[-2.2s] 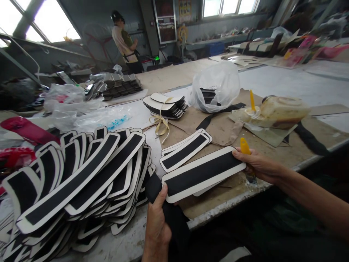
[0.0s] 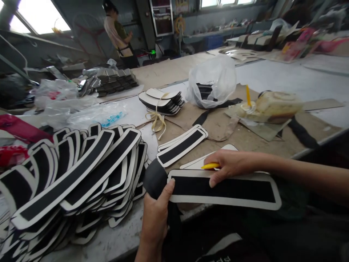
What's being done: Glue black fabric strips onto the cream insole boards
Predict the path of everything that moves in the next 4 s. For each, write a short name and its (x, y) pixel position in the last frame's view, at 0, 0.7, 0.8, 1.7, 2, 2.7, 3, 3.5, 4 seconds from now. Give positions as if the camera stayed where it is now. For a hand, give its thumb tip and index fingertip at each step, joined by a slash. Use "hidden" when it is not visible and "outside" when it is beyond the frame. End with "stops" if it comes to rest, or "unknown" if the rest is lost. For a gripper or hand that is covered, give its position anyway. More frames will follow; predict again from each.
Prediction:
cream insole board with black strip: (224, 188) (252, 216) (250, 215) (223, 195) (211, 187) (205, 182) (205, 182) (207, 183) (208, 185)
yellow-handled glue brush: (219, 166) (238, 188) (235, 188) (240, 177) (251, 157) (262, 170) (264, 174) stops
bundle of black fabric strips: (158, 185) (167, 198) (168, 197) (160, 191) (153, 195) (153, 200) (153, 201) (156, 200) (156, 198)
left hand: (172, 179)/(161, 168) (186, 196)/(174, 178) (188, 195)/(176, 178) (175, 186)/(167, 176) (168, 186)/(160, 180) (166, 191)/(159, 183) (168, 192)/(159, 184) (170, 193)/(161, 182) (171, 194)/(164, 184)
right hand: (211, 185)/(216, 175) (227, 215)/(233, 201) (227, 217)/(228, 201) (237, 199)/(239, 189) (238, 174)/(241, 169) (242, 171)/(247, 175) (241, 170)/(247, 176) (243, 170)/(248, 176) (244, 169)/(253, 175)

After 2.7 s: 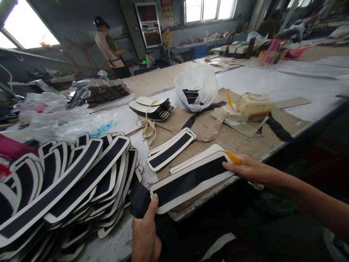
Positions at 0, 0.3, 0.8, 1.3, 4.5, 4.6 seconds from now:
cream insole board with black strip: (193, 181) (193, 182) (195, 183) (196, 184) (173, 149) (173, 149)
yellow-handled glue brush: (239, 164) (242, 167) (242, 167) (243, 167) (244, 117) (246, 119)
bundle of black fabric strips: (142, 204) (142, 205) (145, 203) (145, 201) hidden (158, 175)
right hand: (222, 167)/(228, 170) (222, 166)/(229, 171) (224, 166)/(230, 171) (225, 165)/(234, 170) (241, 115)/(241, 118) (239, 119)/(237, 121)

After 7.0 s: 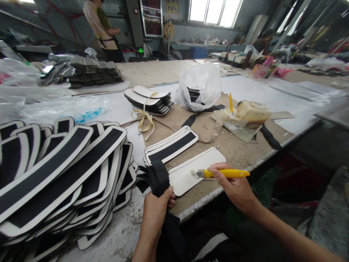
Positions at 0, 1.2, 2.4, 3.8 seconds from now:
yellow-handled glue brush: (221, 173) (198, 210) (230, 165) (200, 167)
bundle of black fabric strips: (155, 180) (162, 216) (149, 203) (152, 187)
black fabric strip: hidden hidden (217, 178) (201, 175)
left hand: (173, 185)/(172, 192) (184, 218)/(183, 216) (170, 193)/(169, 196) (173, 182)/(174, 195)
right hand: (213, 172)/(210, 173) (172, 211)/(181, 212) (219, 179)/(222, 180) (195, 175)/(197, 174)

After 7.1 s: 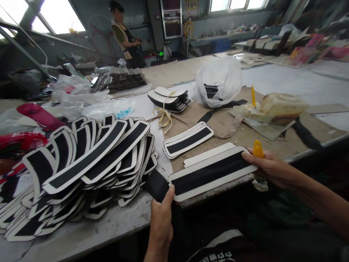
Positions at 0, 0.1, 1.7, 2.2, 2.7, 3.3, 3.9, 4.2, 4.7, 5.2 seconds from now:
cream insole board: (213, 173) (215, 175) (186, 137) stops
yellow-handled glue brush: hidden (259, 168) (265, 94) (259, 101) (261, 129) (226, 155) (249, 146) (229, 162) (246, 160) (225, 171)
bundle of black fabric strips: (158, 188) (159, 189) hidden hidden (172, 164) (170, 167) (169, 168) (169, 167) (168, 168) (163, 172)
black fabric strip: (213, 173) (215, 175) (186, 137) stops

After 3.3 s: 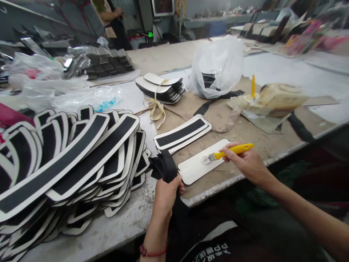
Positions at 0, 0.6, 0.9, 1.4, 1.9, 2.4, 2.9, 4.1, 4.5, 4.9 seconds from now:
yellow-handled glue brush: (227, 153) (252, 142) (232, 161) (251, 159) (231, 175) (207, 199) (209, 199) (257, 148) (216, 160) (196, 158)
bundle of black fabric strips: (165, 168) (164, 169) (164, 168) (163, 169) (157, 175) (172, 196) (176, 198) (155, 207) (158, 183) (158, 174)
black fabric strip: hidden hidden hidden hidden hidden hidden (180, 188) (240, 132) (216, 171) (207, 166)
left hand: (182, 175)/(181, 179) (183, 174)/(182, 179) (183, 174)/(182, 178) (183, 174)/(180, 177) (179, 175)/(177, 178) (194, 201)/(193, 211) (198, 210)/(196, 207) (177, 200)/(175, 204) (180, 175)/(180, 180) (181, 173)/(179, 180)
right hand: (224, 150)/(223, 152) (248, 141)/(245, 141) (229, 163)/(222, 160) (245, 161)/(240, 154) (232, 176)/(223, 176) (178, 197)/(189, 195) (183, 203)/(189, 208) (241, 137)/(238, 145) (207, 169)/(214, 170) (189, 168)/(194, 168)

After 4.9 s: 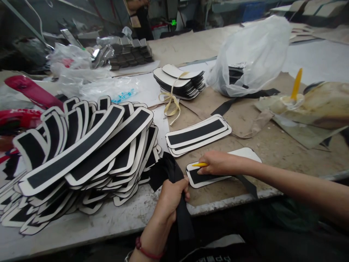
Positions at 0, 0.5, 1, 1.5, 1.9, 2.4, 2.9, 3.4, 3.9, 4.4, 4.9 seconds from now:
cream insole board: (224, 167) (224, 167) (224, 167) (224, 167) (224, 167) (224, 167) (224, 167) (229, 171) (233, 183) (225, 186) (223, 187)
yellow-handled glue brush: (209, 164) (210, 165) (218, 164) (275, 154) (270, 153) (275, 152) (278, 151) (305, 167) (317, 185) (301, 193) (297, 199)
bundle of black fabric strips: (166, 175) (168, 173) (170, 174) (171, 173) (171, 170) (172, 169) (172, 170) (171, 178) (167, 191) (155, 196) (154, 194)
black fabric strip: (221, 175) (223, 174) (225, 176) (222, 168) (220, 168) (220, 167) (224, 166) (230, 172) (233, 184) (225, 186) (223, 188)
left hand: (190, 178)/(188, 185) (193, 175)/(190, 187) (192, 175)/(192, 188) (194, 174)/(192, 189) (195, 173)/(192, 189) (195, 171)/(193, 188) (196, 172)/(192, 189) (192, 178)/(186, 197) (183, 194)/(177, 214) (177, 197)/(173, 195) (176, 196)/(172, 188)
right hand: (200, 174)/(205, 174) (200, 172)/(203, 173) (206, 174)/(208, 171) (247, 154)/(252, 155) (244, 153)/(249, 155) (248, 153)/(253, 153) (254, 149)/(264, 154) (268, 156)/(282, 159) (278, 165)/(293, 170) (264, 171)/(279, 185) (262, 178)/(269, 188)

